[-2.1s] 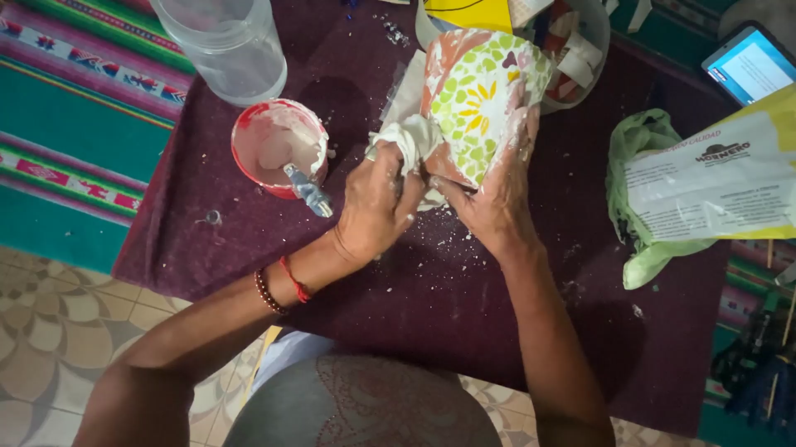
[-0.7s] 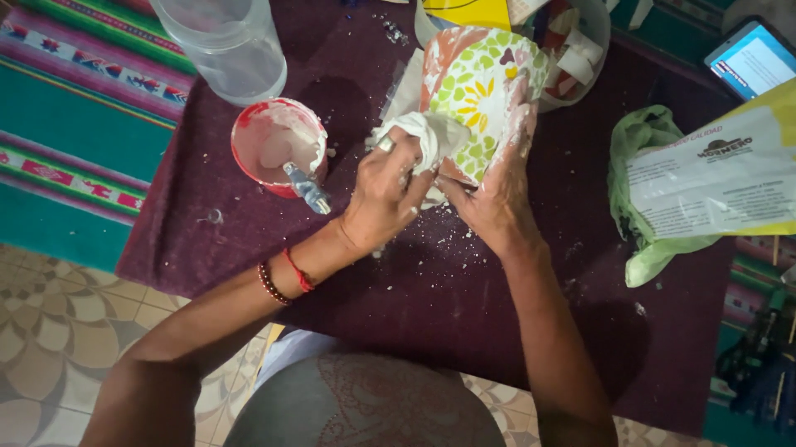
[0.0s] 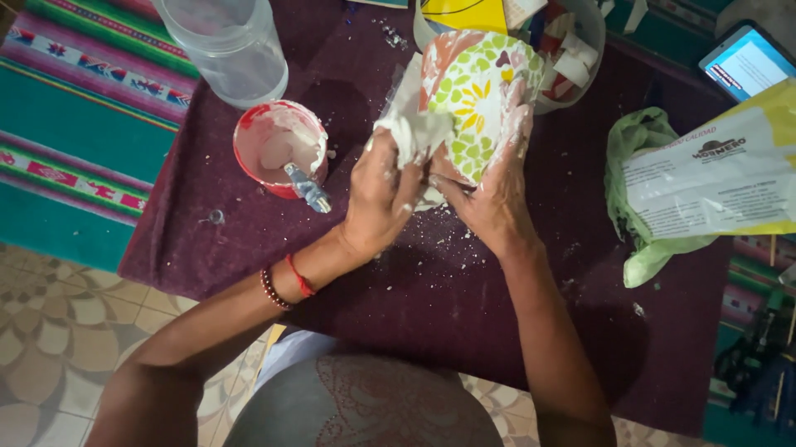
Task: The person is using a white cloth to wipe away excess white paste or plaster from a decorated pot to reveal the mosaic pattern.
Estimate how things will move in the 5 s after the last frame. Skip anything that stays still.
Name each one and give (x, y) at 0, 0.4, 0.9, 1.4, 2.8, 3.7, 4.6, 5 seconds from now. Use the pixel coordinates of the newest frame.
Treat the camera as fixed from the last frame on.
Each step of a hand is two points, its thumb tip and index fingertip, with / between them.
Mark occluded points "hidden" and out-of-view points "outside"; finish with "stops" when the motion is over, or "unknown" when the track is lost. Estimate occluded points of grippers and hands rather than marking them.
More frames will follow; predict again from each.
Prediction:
white cloth: (417, 134) (427, 137) (414, 120) (423, 137) (479, 191) (542, 156) (505, 97) (491, 86)
terracotta pot with flower mosaic: (478, 106) (479, 104) (479, 104) (479, 103) (480, 93) (480, 93) (486, 68) (480, 66)
left hand: (408, 151)/(415, 148) (424, 163)/(430, 148) (421, 137)/(428, 125) (417, 169)/(424, 161) (447, 175)/(451, 165) (492, 182)/(485, 159) (484, 125)/(507, 82) (483, 139)/(498, 88)
right hand: (423, 172)/(529, 117) (424, 173)/(525, 115) (426, 171)/(527, 116) (428, 172)/(523, 118) (516, 180)/(520, 177) (574, 123)/(592, 103) (536, 91)/(544, 60) (528, 97)/(524, 85)

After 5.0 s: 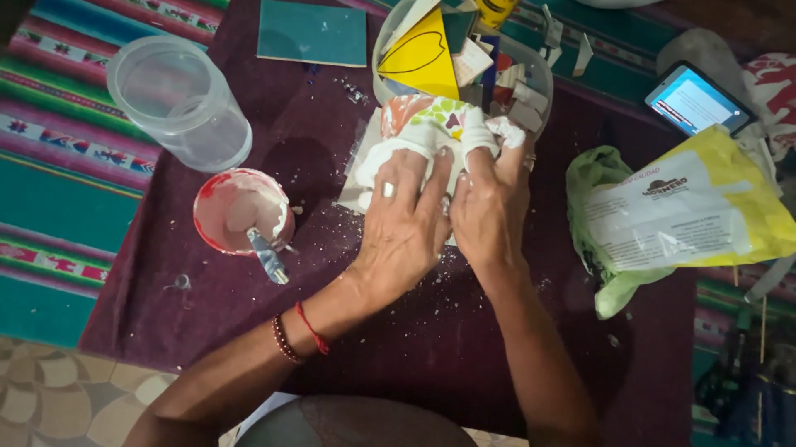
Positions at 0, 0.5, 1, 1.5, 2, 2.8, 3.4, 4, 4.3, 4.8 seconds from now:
right hand: (477, 159)/(472, 148) (493, 139)/(488, 129) (479, 148)/(470, 139) (487, 143)/(480, 138) (486, 143)/(479, 136) (482, 151)/(485, 140) (476, 152)/(470, 134) (477, 154)/(471, 150) (472, 144)/(463, 140) (471, 177)/(466, 169)

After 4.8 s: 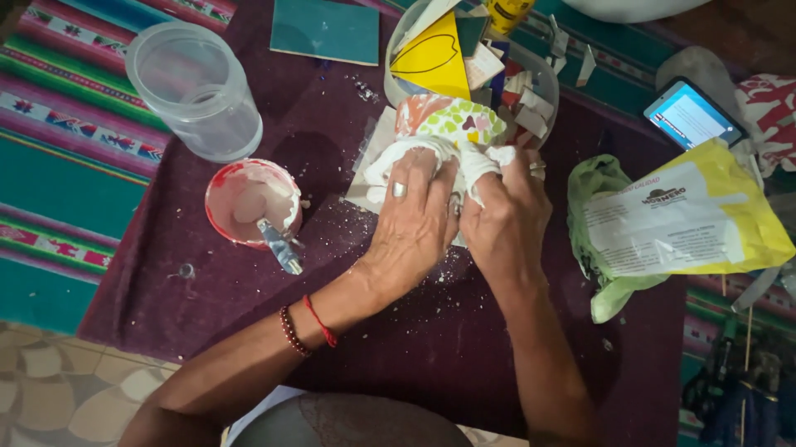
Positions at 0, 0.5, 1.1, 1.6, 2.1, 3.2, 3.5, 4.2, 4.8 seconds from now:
white cloth: (450, 156) (454, 158) (448, 147) (458, 158) (459, 167) (450, 152) (451, 154) (453, 159) (466, 164)
left hand: (445, 202)/(453, 161) (452, 203)/(457, 164) (450, 204)/(452, 169) (447, 199)/(445, 174) (450, 198)/(447, 175) (449, 198)/(453, 175) (451, 199)/(452, 178) (452, 199)/(451, 178) (462, 197)/(458, 174)
right hand: (481, 177)/(477, 169) (482, 175)/(482, 163) (476, 154)/(469, 146) (490, 176)/(476, 166) (494, 185)/(481, 168) (481, 157)/(464, 147) (480, 165)/(468, 162) (478, 170)/(464, 154) (500, 175)/(486, 156)

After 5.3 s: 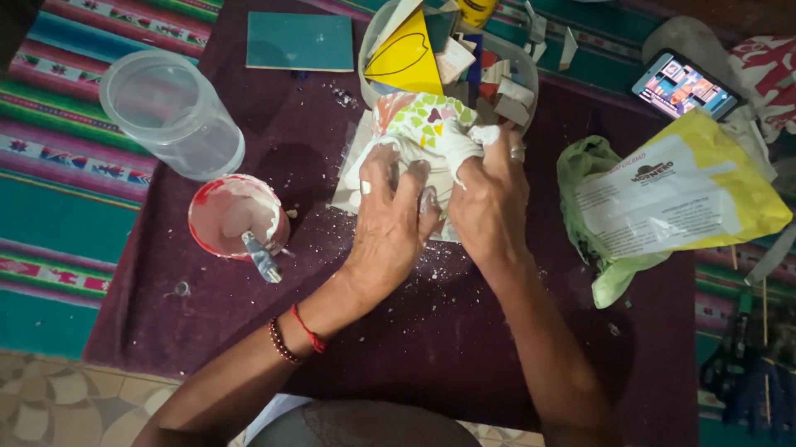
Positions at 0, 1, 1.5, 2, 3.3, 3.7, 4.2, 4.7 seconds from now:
white cloth: (438, 154) (442, 158) (442, 160) (440, 170) (439, 159) (446, 196) (440, 205) (439, 191)
terracotta pot with flower mosaic: (424, 127) (431, 127) (430, 127) (430, 129) (428, 127) (430, 136) stops
left hand: (436, 192)/(428, 172) (435, 191)/(424, 176) (437, 193)/(425, 176) (436, 193)/(425, 175) (432, 189)/(423, 173) (425, 192)/(428, 161) (415, 227)/(428, 227) (437, 224)/(433, 191)
right hand: (467, 156)/(458, 153) (473, 167)/(466, 148) (473, 159)/(468, 150) (456, 198)/(451, 185) (467, 178)/(453, 163) (460, 216)/(456, 206) (483, 175)/(493, 168) (474, 177)/(462, 150)

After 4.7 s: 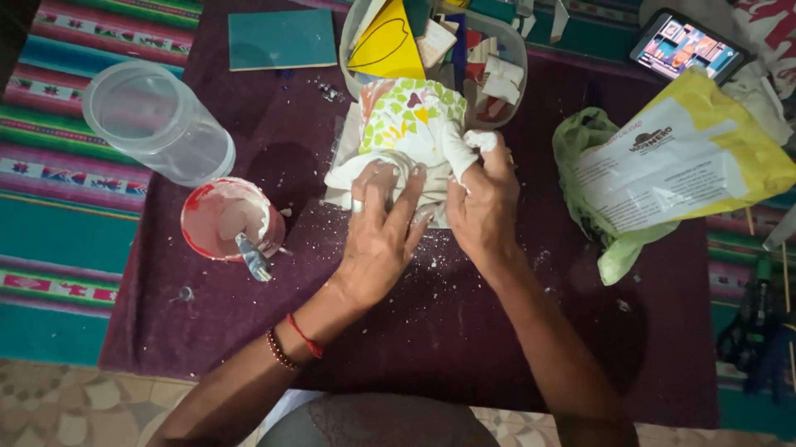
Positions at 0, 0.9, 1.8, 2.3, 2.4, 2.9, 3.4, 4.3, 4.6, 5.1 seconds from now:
white cloth: (425, 176) (424, 180) (424, 178) (427, 199) (431, 199) (422, 193) (418, 191) (428, 229) (426, 248) (414, 263)
terracotta pot with flower mosaic: (410, 127) (412, 128) (410, 126) (415, 131) (415, 131) (413, 134) (412, 134) (401, 148) stops
left hand: (426, 210)/(419, 177) (426, 212)/(421, 175) (425, 211)/(418, 178) (425, 228)/(417, 186) (425, 231)/(420, 203) (425, 217)/(411, 206) (426, 221)/(407, 214) (387, 269)/(398, 255) (376, 270)/(372, 267) (338, 221)/(378, 245)
right hand: (460, 160)/(445, 133) (463, 161)/(458, 143) (461, 170)/(449, 143) (473, 207)/(467, 192) (468, 198)/(476, 175) (453, 211)/(448, 175) (450, 180)/(439, 161) (463, 218)/(452, 197) (462, 222)/(469, 216) (479, 235)/(455, 221)

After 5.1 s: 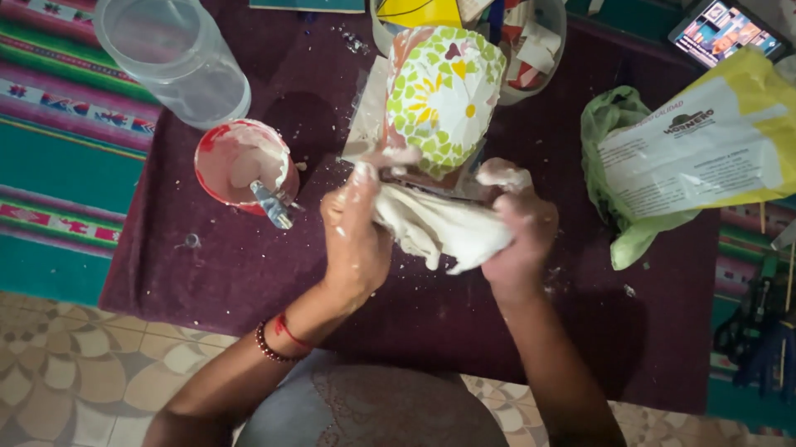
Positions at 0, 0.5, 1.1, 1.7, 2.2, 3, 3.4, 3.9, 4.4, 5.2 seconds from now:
white cloth: (442, 226) (446, 191) (434, 174) (439, 174) (438, 175) (437, 173) (434, 173) (432, 171) (428, 166) (420, 145)
terracotta pot with flower mosaic: (444, 103) (444, 103) (442, 94) (444, 93) (445, 92) (442, 93) (443, 93) (442, 91) (439, 92) (428, 86)
left hand: (372, 172)/(410, 202) (421, 186)/(424, 189) (417, 181)/(407, 183) (415, 176)/(408, 178) (422, 175)/(410, 178) (430, 177)/(410, 178) (425, 181)/(407, 183) (412, 176)/(407, 184) (404, 175)/(409, 180) (397, 171)/(402, 180)
right hand: (509, 203)/(484, 187) (481, 181)/(486, 168) (455, 172)/(449, 167) (459, 167)/(456, 166) (453, 173)/(454, 168) (459, 178)/(458, 171) (455, 179)/(450, 178) (443, 188)/(434, 185) (444, 180)/(431, 173) (436, 144)/(424, 143)

